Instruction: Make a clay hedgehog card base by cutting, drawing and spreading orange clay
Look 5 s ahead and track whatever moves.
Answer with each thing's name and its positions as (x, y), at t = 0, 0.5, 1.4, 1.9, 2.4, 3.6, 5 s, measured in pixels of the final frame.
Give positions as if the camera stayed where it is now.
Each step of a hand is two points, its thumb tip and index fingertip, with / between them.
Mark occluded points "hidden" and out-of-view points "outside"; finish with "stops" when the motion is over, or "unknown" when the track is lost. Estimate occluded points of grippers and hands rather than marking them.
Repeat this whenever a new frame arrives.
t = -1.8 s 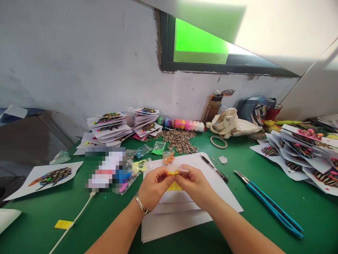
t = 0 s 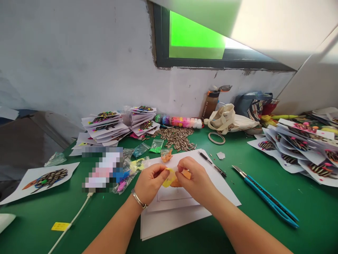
small clear bag of yellow clay: (170, 178) (166, 179) (162, 180) (162, 179) (163, 180) (167, 174) (169, 170)
left hand: (171, 170)/(170, 174) (170, 168)/(168, 176) (167, 165)/(165, 178) (162, 161)/(161, 176) (165, 165)/(162, 177) (172, 170)/(165, 181) (169, 171)/(173, 171)
right hand: (182, 172)/(181, 175) (176, 168)/(178, 173) (172, 178)/(169, 173) (169, 178)/(163, 169) (168, 181)/(167, 181) (175, 167)/(172, 175) (174, 172)/(170, 173)

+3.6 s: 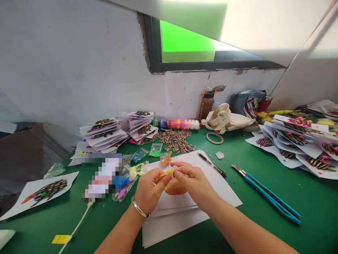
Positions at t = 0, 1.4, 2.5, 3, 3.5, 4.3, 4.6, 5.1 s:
small clear bag of yellow clay: (166, 179) (168, 174) (171, 171) (170, 175) (171, 175) (171, 176) (172, 176) (162, 166)
left hand: (170, 175)/(165, 186) (167, 176)/(172, 175) (168, 177)/(173, 170) (168, 178)/(173, 176) (168, 178)/(174, 174) (168, 178)/(174, 174) (168, 178)/(174, 174) (160, 170)/(162, 168)
right hand: (173, 171)/(171, 180) (172, 176)/(169, 177) (174, 171)/(171, 173) (172, 177)/(171, 175) (171, 178)/(172, 179) (175, 173)/(174, 179) (175, 173)/(178, 176) (183, 161)/(182, 165)

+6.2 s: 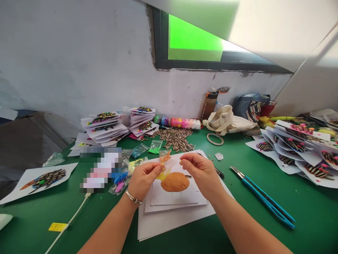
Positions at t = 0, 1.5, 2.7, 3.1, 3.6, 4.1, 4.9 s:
small clear bag of yellow clay: (163, 172) (165, 177) (168, 175) (168, 175) (169, 176) (169, 168) (168, 172)
left hand: (164, 167)/(166, 167) (165, 168)/(167, 171) (167, 169)/(169, 179) (167, 169)/(170, 178) (167, 171)/(168, 183) (166, 173)/(167, 181) (168, 176)/(171, 163)
right hand: (182, 161)/(181, 160) (176, 170)/(173, 170) (169, 176)/(167, 179) (169, 179)/(166, 180) (170, 178)/(168, 180) (174, 173)/(171, 176) (175, 174)/(173, 174)

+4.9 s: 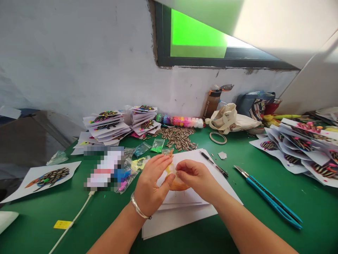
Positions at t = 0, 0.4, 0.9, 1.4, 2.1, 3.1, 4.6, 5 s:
small clear bag of yellow clay: (171, 171) (172, 186) (171, 188) (170, 187) (166, 188) (165, 190) (165, 185) (164, 182)
left hand: (172, 175)/(175, 162) (176, 181)/(176, 166) (180, 185)/(180, 170) (175, 179)/(176, 166) (175, 176)/(176, 171) (174, 182)/(177, 172) (172, 171)/(171, 165) (171, 170)/(171, 165)
right hand: (178, 173)/(177, 173) (179, 178)/(177, 175) (175, 178)/(175, 180) (178, 179)/(176, 176) (177, 183)/(174, 184) (176, 181)/(172, 183) (179, 175)/(172, 175) (181, 170)/(175, 171)

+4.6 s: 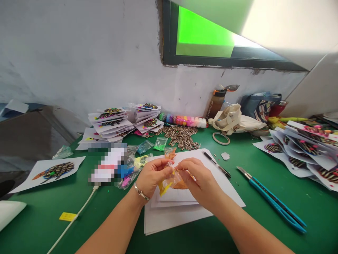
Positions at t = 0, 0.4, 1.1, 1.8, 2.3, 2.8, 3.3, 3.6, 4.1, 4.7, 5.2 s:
small clear bag of yellow clay: (168, 182) (167, 179) (158, 172) (148, 157) stops
tiny piece of yellow clay: hidden hidden hidden (188, 162) (186, 165) (181, 165) (180, 166) hidden hidden hidden hidden
left hand: (176, 168)/(175, 163) (175, 168)/(174, 163) (166, 156)/(163, 153) (171, 164)/(174, 162) (171, 166)/(176, 165) (171, 166)/(175, 165) (170, 164)/(174, 163) (169, 162)/(172, 161) (169, 162)/(172, 162) (168, 162)/(171, 161) (165, 159)/(168, 160)
right hand: (183, 173)/(176, 173) (185, 168)/(178, 169) (190, 158)/(187, 159) (186, 166)/(184, 161) (183, 166)/(182, 164) (183, 164)/(181, 164) (182, 165)/(180, 163) (182, 166)/(182, 169) (183, 164)/(184, 168) (178, 171)/(179, 177) (167, 181)/(161, 185)

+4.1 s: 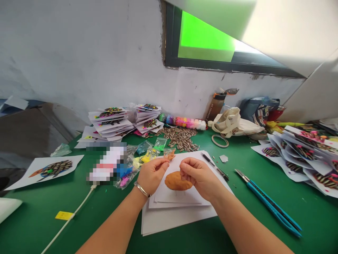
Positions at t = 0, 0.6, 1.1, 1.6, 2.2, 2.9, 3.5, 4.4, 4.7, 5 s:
right hand: (182, 165)/(182, 169) (177, 172)/(178, 178) (166, 182)/(159, 185) (168, 183)/(158, 181) (172, 185)/(164, 185) (171, 184)/(163, 181) (170, 185)/(166, 183) (164, 199)/(162, 192) (168, 191)/(165, 185) (168, 190)/(166, 185)

